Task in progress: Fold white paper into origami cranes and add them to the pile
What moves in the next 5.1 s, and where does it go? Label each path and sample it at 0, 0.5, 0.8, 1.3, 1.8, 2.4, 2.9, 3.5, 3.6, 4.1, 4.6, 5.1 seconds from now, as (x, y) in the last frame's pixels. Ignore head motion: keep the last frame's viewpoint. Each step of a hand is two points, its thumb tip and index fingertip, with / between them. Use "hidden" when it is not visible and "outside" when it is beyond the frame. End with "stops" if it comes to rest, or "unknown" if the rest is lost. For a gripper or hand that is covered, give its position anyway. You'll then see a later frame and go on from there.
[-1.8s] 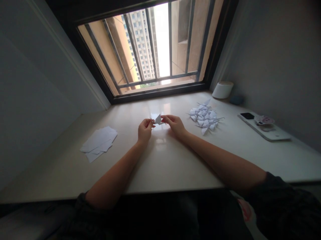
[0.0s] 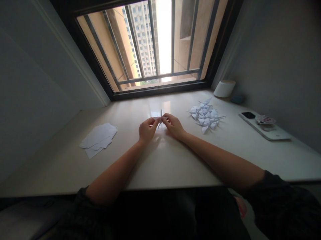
left hand: (159, 119)/(159, 122) (160, 120)/(161, 124) (160, 120)/(160, 123) (159, 120)/(160, 126) (157, 116)/(158, 123) (155, 116)/(156, 121) (159, 118)/(159, 124) (159, 119)/(158, 123) (159, 119)/(158, 123) (158, 118)/(159, 122) (160, 118)/(160, 123) (154, 114)/(160, 120)
right hand: (162, 118)/(162, 123) (159, 120)/(163, 124) (161, 118)/(163, 126) (161, 119)/(162, 126) (163, 115)/(164, 123) (165, 112)/(164, 122) (163, 115)/(164, 123) (164, 114)/(165, 123) (164, 114)/(165, 122) (164, 118)/(165, 106) (165, 117)/(165, 108) (165, 116)/(162, 111)

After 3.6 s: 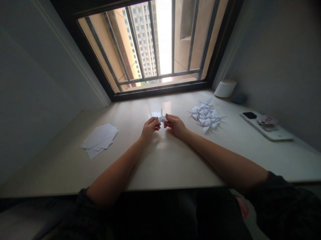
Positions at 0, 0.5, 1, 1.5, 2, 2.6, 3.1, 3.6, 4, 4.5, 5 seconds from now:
left hand: (159, 119)/(159, 123) (158, 118)/(159, 122) (161, 118)/(161, 123) (155, 115)/(160, 120) (158, 118)/(160, 117) (161, 120)/(160, 121) (160, 119)/(160, 120) (154, 115)/(154, 115) (156, 117)/(156, 116) (155, 117)/(156, 118) (154, 117)/(155, 118)
right hand: (165, 114)/(166, 123) (165, 118)/(165, 106) (166, 118)/(165, 108) (166, 116)/(163, 111) (164, 118)/(160, 112) (168, 119)/(162, 117) (167, 120)/(168, 124) (163, 119)/(159, 124) (161, 119)/(159, 123) (158, 123)/(160, 125) (157, 126)/(159, 127)

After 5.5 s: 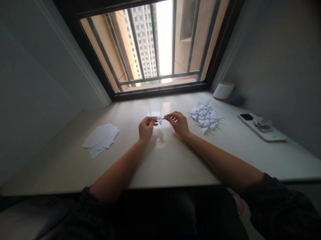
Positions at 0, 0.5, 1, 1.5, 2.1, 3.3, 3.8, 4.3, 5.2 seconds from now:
white origami crane: (160, 120) (159, 120) (163, 119) (203, 128) (202, 128) (203, 129) hidden hidden hidden
white square paper sheet: hidden hidden hidden hidden hidden (102, 135) (102, 135) (105, 134) (154, 114)
left hand: (155, 118)/(157, 120) (155, 119)/(156, 119) (158, 119)/(158, 119) (159, 118)/(162, 121) (159, 118)/(162, 122) (154, 116)/(158, 120) (149, 118)/(149, 115) (111, 139)/(103, 136) (146, 113)/(145, 116)
right hand: (165, 117)/(165, 118) (165, 118)/(166, 119) (169, 116)/(170, 116) (205, 123)/(206, 122) (207, 124)/(206, 124) (162, 121)/(161, 124) (163, 123)/(163, 125) (161, 124)/(160, 126) (162, 125)/(164, 108)

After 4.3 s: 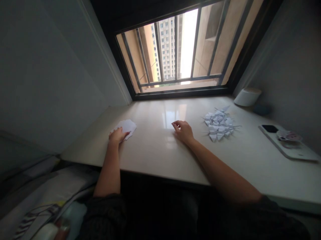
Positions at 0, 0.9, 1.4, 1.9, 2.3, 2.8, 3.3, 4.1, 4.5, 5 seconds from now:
white square paper sheet: (126, 127) (167, 115) (173, 114) (174, 116) (172, 116) stops
left hand: (130, 132)/(124, 129) (161, 113)/(159, 115) (165, 116)/(165, 118) (172, 117)/(169, 112) (172, 117)/(168, 111) (172, 116)/(170, 113) (170, 116)/(169, 112) (171, 117)/(170, 112) (170, 117)/(169, 113) (169, 116)/(168, 116)
right hand: (173, 125)/(172, 126) (173, 125)/(177, 110) (174, 120)/(176, 116) (181, 115)/(181, 120) (178, 117)/(179, 114) (179, 117)/(180, 114) (176, 119)/(178, 113) (177, 118)/(178, 114) (176, 119)/(177, 114) (175, 118)/(176, 118)

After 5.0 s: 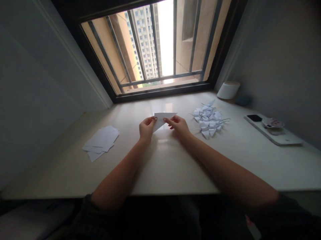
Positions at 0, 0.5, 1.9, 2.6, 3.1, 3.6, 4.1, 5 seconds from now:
white square paper sheet: (161, 119) (166, 120) (162, 118) (164, 120) (166, 118) (168, 119) (168, 120) (164, 119)
left hand: (157, 117)/(156, 117) (162, 120)/(160, 122) (158, 116)/(156, 123) (161, 117)/(161, 122) (168, 123)/(167, 126) (170, 125)/(169, 127) (170, 126)/(169, 126) (165, 119)/(164, 120)
right hand: (164, 119)/(165, 119) (163, 120)/(164, 122) (165, 119)/(164, 121) (165, 120)/(165, 124) (169, 114)/(170, 124) (182, 109)/(180, 117) (181, 109)/(179, 112) (168, 118)/(167, 123)

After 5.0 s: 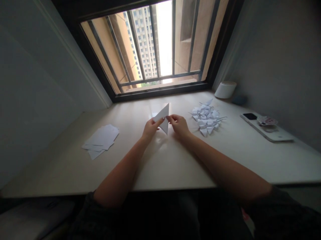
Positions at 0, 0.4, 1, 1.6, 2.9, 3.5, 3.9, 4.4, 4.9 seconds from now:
white square paper sheet: (163, 118) (158, 125) (150, 122) (149, 121) (157, 124) (157, 127) (156, 128) (163, 119) (165, 117)
left hand: (165, 118)/(163, 119) (162, 117)/(160, 122) (148, 111)/(148, 115) (145, 110)/(146, 115) (158, 114)/(157, 119) (156, 114)/(156, 115) (152, 112)/(153, 116) (154, 112)/(158, 118) (160, 116)/(161, 121)
right hand: (167, 116)/(167, 122) (161, 123)/(163, 128) (158, 126)/(160, 130) (160, 125)/(162, 129) (159, 123)/(160, 124) (160, 123)/(161, 128) (159, 124)/(162, 130) (167, 115)/(165, 120) (171, 114)/(171, 111)

